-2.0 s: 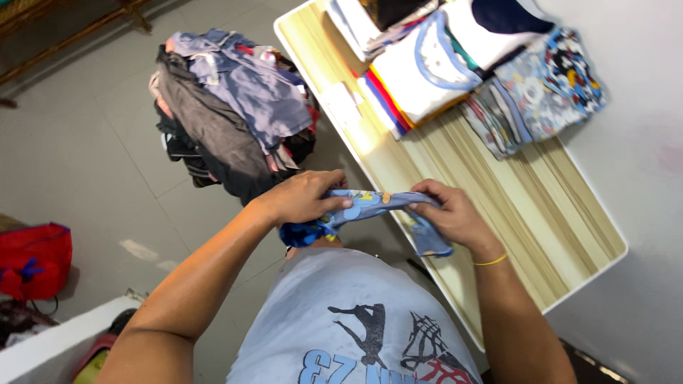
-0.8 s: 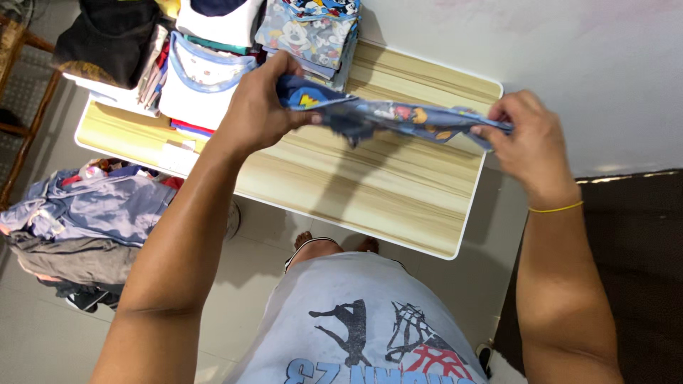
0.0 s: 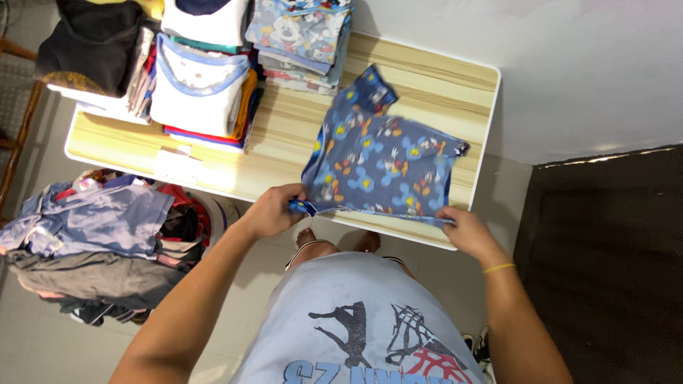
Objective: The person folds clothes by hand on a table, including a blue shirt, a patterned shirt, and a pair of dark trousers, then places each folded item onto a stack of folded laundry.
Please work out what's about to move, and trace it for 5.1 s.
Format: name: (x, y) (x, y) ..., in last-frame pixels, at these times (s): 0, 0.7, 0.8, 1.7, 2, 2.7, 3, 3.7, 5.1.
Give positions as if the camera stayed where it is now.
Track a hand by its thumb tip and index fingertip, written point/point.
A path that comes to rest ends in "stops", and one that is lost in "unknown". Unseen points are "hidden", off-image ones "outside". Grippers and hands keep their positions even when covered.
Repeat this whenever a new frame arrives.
blue Mickey Mouse print shirt: (381, 162) (432, 112) (414, 138) (401, 167) (393, 168) stops
left hand: (303, 215)/(300, 201) (309, 113)/(319, 91) (305, 180)/(326, 172) (328, 212)/(334, 178) (322, 220)/(311, 195) (327, 110)/(318, 108) (345, 99)/(327, 99) (359, 115)/(368, 96) (329, 114)/(317, 113)
right hand: (447, 226)/(441, 216) (571, 168)/(573, 163) (499, 213)/(498, 202) (437, 227)/(439, 204) (438, 234)/(466, 214) (454, 174)/(465, 154) (452, 152)/(455, 134) (436, 156)/(447, 126) (427, 184)/(438, 160)

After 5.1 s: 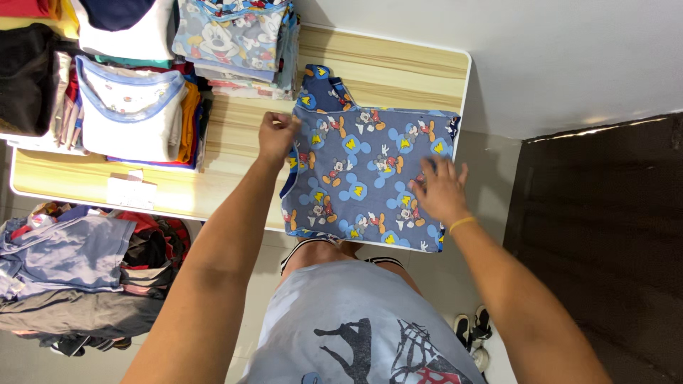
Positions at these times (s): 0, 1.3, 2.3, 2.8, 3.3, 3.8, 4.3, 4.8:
left hand: (299, 121)/(286, 121) (309, 171)/(319, 147) (286, 199)/(270, 188) (285, 236)/(293, 229) (286, 221)/(292, 213) (295, 231)/(296, 221) (289, 185)/(289, 185) (294, 199)/(289, 191)
right hand: (411, 188)/(422, 160) (404, 190)/(416, 144) (412, 247)/(420, 219) (439, 256)/(432, 247) (448, 217)/(448, 212) (448, 229)/(447, 226) (441, 196)/(443, 194) (445, 196)/(446, 196)

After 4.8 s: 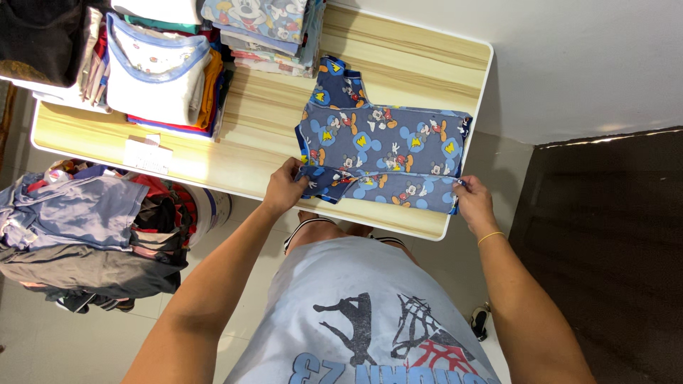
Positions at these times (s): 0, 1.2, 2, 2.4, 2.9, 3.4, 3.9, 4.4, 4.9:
blue Mickey Mouse print shirt: (382, 156) (383, 154) (369, 167) (368, 169) (369, 166) (367, 183) (365, 185) (359, 182) (365, 173)
left hand: (307, 177)/(302, 169) (315, 171)/(303, 162) (314, 217)/(319, 183) (312, 122)/(306, 112) (322, 102)/(315, 95) (294, 146)/(299, 122) (300, 151)/(300, 133) (300, 148)/(304, 131) (295, 159)/(304, 149)
right hand: (455, 184)/(456, 184) (366, 187)/(362, 174) (407, 230)/(414, 211) (446, 167)/(451, 155) (451, 152)/(451, 148) (439, 204)/(438, 196) (427, 212)/(425, 203) (355, 170)/(346, 154) (357, 185)/(347, 172)

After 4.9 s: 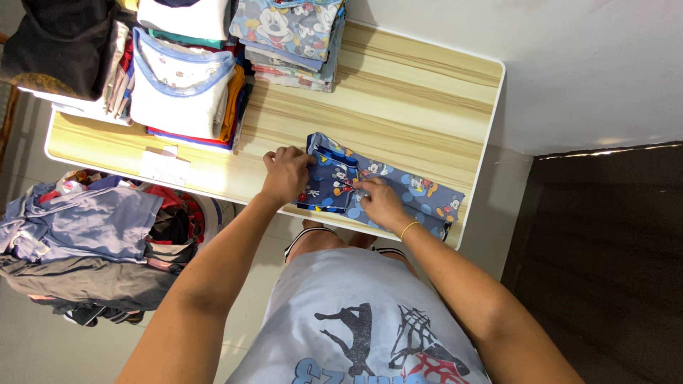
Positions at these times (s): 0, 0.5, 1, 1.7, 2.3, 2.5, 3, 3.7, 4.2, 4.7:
blue Mickey Mouse print shirt: (374, 187) (380, 189) (391, 196) (397, 198) (389, 196) (387, 195) (362, 188) (358, 190) (357, 192) (316, 173)
left hand: (304, 172)/(313, 162) (341, 193)/(345, 165) (367, 210)/(370, 177) (349, 197)/(356, 179) (340, 204)/(350, 192) (341, 202)/(348, 193) (355, 185)/(351, 183) (354, 208)/(355, 173) (347, 184)/(350, 183) (312, 183)/(313, 155)
right hand: (365, 198)/(355, 184) (408, 201)/(415, 176) (454, 218)/(469, 220) (441, 195)/(450, 188) (424, 199)/(445, 183) (425, 205)/(434, 204) (358, 201)/(366, 195) (364, 214)/(363, 175) (372, 198)/(381, 190) (356, 201)/(364, 178)

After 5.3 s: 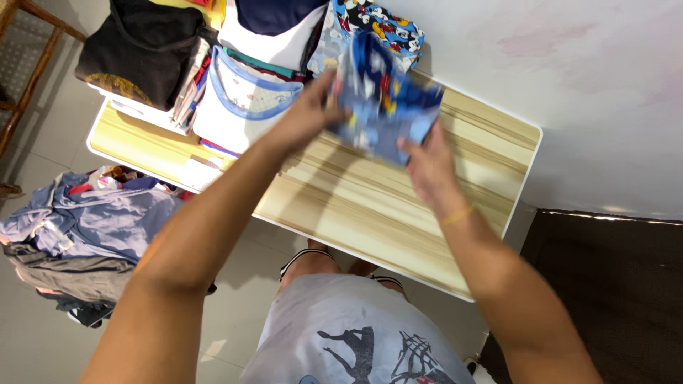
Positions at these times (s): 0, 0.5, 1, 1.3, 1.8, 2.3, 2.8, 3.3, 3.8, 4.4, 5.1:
blue Mickey Mouse print shirt: (384, 105) (376, 48) (361, 63) stops
dark charcoal T-shirt: (66, 276) (66, 276) (66, 276) (66, 276) (72, 288) (52, 307) (169, 335) (316, 297) (409, 213) (392, 218) (390, 223)
left hand: (349, 115)/(346, 70) (343, 73)/(345, 30) (271, 252)/(272, 237) (226, 272)/(219, 262) (150, 281)/(136, 289) (141, 315)/(135, 313) (185, 331)/(170, 314) (271, 296)/(266, 275) (318, 220)/(330, 209) (338, 213)/(336, 196) (339, 235)/(331, 229)
right hand: (400, 143)/(417, 108) (394, 89)/(426, 60) (348, 197)/(346, 183) (303, 228)/(301, 214) (274, 249)/(269, 235) (232, 264)/(231, 251) (223, 297)/(212, 288) (372, 281)/(353, 249) (536, 228)/(544, 217) (452, 269)/(465, 248) (457, 280)/(468, 267)

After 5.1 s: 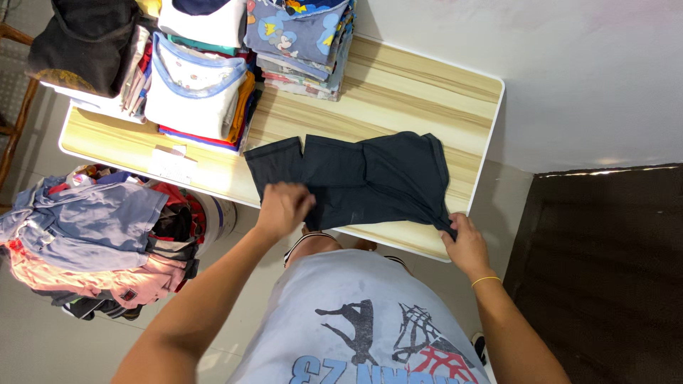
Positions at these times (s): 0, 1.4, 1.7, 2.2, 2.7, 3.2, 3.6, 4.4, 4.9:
dark charcoal T-shirt: (357, 181) (427, 105) (380, 158) (370, 165) (376, 173) (380, 174) (375, 170) stops
left hand: (314, 202)/(306, 199) (247, 115)/(222, 62) (265, 226)/(287, 209) (279, 193)/(282, 166) (287, 171)/(283, 154) (306, 115)/(305, 103) (274, 190)/(285, 178) (277, 220)/(275, 221) (276, 217)/(256, 183)
right hand: (442, 233)/(452, 218) (600, 194)/(620, 170) (462, 231)/(464, 220) (443, 246)/(445, 232) (451, 260)/(453, 247) (448, 261)/(453, 248) (459, 270)/(453, 244) (456, 259)/(447, 242) (464, 244)/(462, 235)

